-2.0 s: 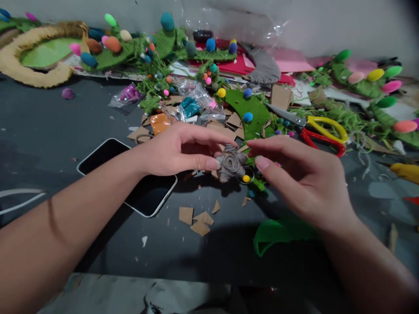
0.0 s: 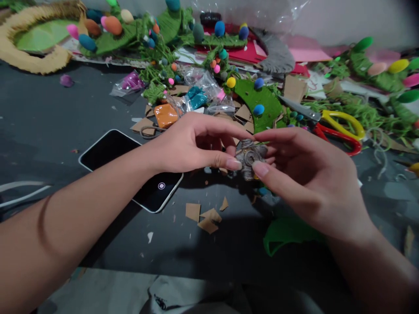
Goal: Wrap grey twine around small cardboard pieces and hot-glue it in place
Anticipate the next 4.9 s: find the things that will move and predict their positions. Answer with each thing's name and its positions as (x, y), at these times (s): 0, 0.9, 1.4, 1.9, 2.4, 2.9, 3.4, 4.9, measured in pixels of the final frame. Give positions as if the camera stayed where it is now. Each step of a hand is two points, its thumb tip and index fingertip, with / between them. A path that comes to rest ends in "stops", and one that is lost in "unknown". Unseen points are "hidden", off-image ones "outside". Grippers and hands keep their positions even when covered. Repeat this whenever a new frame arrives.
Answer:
grey twine-wrapped cardboard star: (249, 159) (250, 161) (250, 162) (250, 163) (250, 164) (249, 164) (249, 165) (250, 168)
left hand: (240, 172)/(252, 145) (240, 176)/(251, 148) (239, 176)/(251, 149) (233, 174)/(250, 149) (235, 175)/(250, 151) (235, 174)/(249, 151) (235, 176)/(250, 152) (235, 178)/(248, 154)
right hand: (253, 165)/(256, 143) (257, 160)/(253, 147) (255, 161)/(254, 149) (258, 160)/(254, 150) (250, 162)/(251, 150) (250, 160)/(251, 150) (246, 162)/(251, 151) (288, 132)/(284, 160)

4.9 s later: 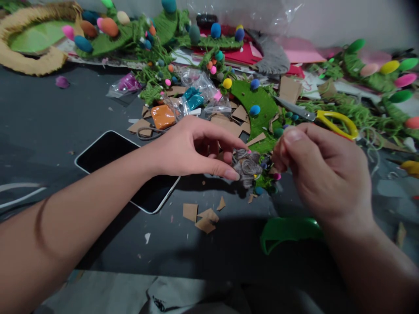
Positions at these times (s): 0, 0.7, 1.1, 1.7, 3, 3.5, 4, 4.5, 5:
grey twine-wrapped cardboard star: (246, 167) (243, 168) (242, 168) (241, 168) (246, 168) (246, 166) (246, 161) (246, 157) (247, 149)
left hand: (232, 177)/(244, 154) (233, 177)/(243, 156) (234, 177)/(243, 158) (233, 177)/(243, 156) (231, 177)/(247, 154) (231, 175)/(248, 151) (233, 170)/(250, 144) (234, 164)/(247, 141) (234, 159)/(248, 133)
right hand: (283, 132)/(279, 160) (264, 177)/(243, 169) (261, 179)/(241, 167) (262, 179)/(240, 168) (266, 157)/(254, 149) (257, 157)/(252, 151) (257, 159)/(256, 148) (261, 158)/(260, 144) (264, 170)/(262, 138)

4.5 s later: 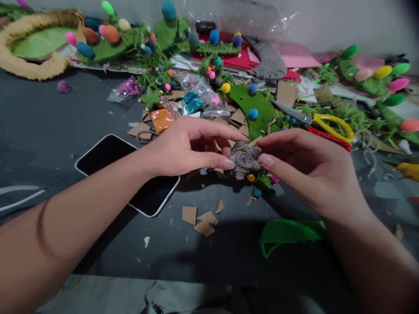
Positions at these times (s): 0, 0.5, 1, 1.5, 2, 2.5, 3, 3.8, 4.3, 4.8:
left hand: (232, 167)/(245, 144) (232, 162)/(246, 137) (228, 171)/(245, 147) (231, 172)/(247, 144) (226, 174)/(244, 152) (223, 171)/(239, 144) (223, 167)/(238, 147) (240, 162)/(245, 142) (235, 160)/(247, 139) (242, 165)/(247, 145)
right hand: (259, 161)/(258, 147) (262, 173)/(260, 142) (259, 172)/(261, 148) (261, 178)/(262, 149) (257, 184)/(257, 152) (249, 176)/(246, 155) (255, 173)/(247, 153) (253, 158)/(250, 147) (254, 154)/(252, 146) (245, 158)/(250, 148)

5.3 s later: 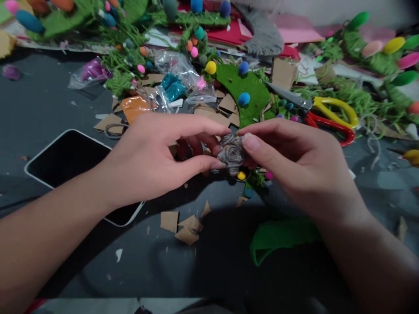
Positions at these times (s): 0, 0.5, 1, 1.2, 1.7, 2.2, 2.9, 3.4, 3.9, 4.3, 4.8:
left hand: (221, 160)/(231, 136) (222, 161)/(228, 135) (220, 161)/(228, 132) (222, 161)/(230, 130) (224, 167)/(236, 143) (223, 167)/(235, 142) (220, 157)/(228, 124) (222, 159)/(230, 129) (222, 162)/(235, 133) (221, 163)/(232, 132) (220, 161)/(229, 129)
right hand: (242, 142)/(239, 140) (281, 118)/(271, 138) (260, 136)/(265, 143) (269, 127)/(266, 147) (230, 152)/(234, 145) (252, 131)/(239, 149) (245, 160)/(241, 130) (238, 156)/(239, 136) (238, 155)/(238, 135) (240, 155)/(241, 135) (260, 134)/(244, 127)

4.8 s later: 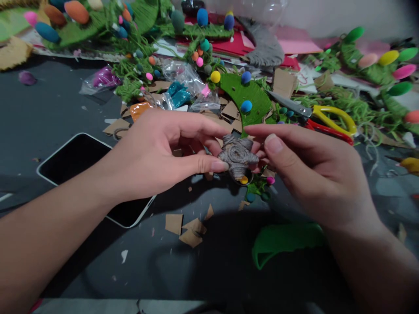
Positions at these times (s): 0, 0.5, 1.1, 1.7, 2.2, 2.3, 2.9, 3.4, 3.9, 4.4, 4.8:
grey twine-wrapped cardboard star: (238, 155) (237, 153) (238, 157) (239, 163) (238, 164) (238, 164) (238, 165) (240, 174) (241, 177) (237, 165) (234, 148)
left hand: (224, 166)/(234, 136) (223, 163)/(231, 136) (226, 168)/(229, 146) (228, 171)/(233, 148) (228, 171)/(231, 149) (227, 171)/(230, 149) (228, 171)/(233, 149) (229, 181)/(236, 161) (233, 182)/(240, 162) (226, 169)/(234, 148) (226, 157)/(228, 134)
right hand: (263, 142)/(247, 134) (256, 160)/(247, 133) (256, 168)/(252, 136) (259, 146)/(254, 148) (263, 143)/(260, 158) (267, 139)/(264, 156) (282, 129)/(286, 137) (254, 161)/(252, 151) (286, 124)/(281, 151) (292, 124)/(294, 117) (275, 139)/(263, 145)

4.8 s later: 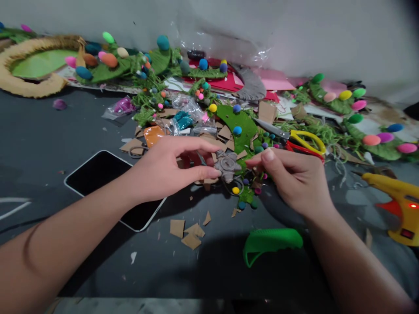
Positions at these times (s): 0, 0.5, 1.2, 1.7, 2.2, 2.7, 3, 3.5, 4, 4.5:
grey twine-wrapped cardboard star: (227, 165) (228, 165) (221, 169) (221, 173) (222, 175) (226, 175) (223, 173) (224, 173) (221, 173) (233, 158)
left hand: (221, 172)/(222, 154) (225, 165)/(217, 181) (226, 179)/(222, 177) (224, 180)/(223, 180) (223, 183)/(224, 181) (218, 176)/(232, 165) (219, 179)/(237, 150) (225, 166)/(228, 164) (229, 174)/(225, 173) (200, 130)/(187, 150)
right hand: (256, 159)/(248, 163) (242, 168)/(240, 165) (233, 179)/(238, 163) (231, 190)/(228, 160) (234, 186)/(227, 166) (234, 172)/(229, 165) (228, 189)/(229, 167) (226, 192)/(233, 164) (226, 194)/(231, 166) (239, 176)/(245, 150)

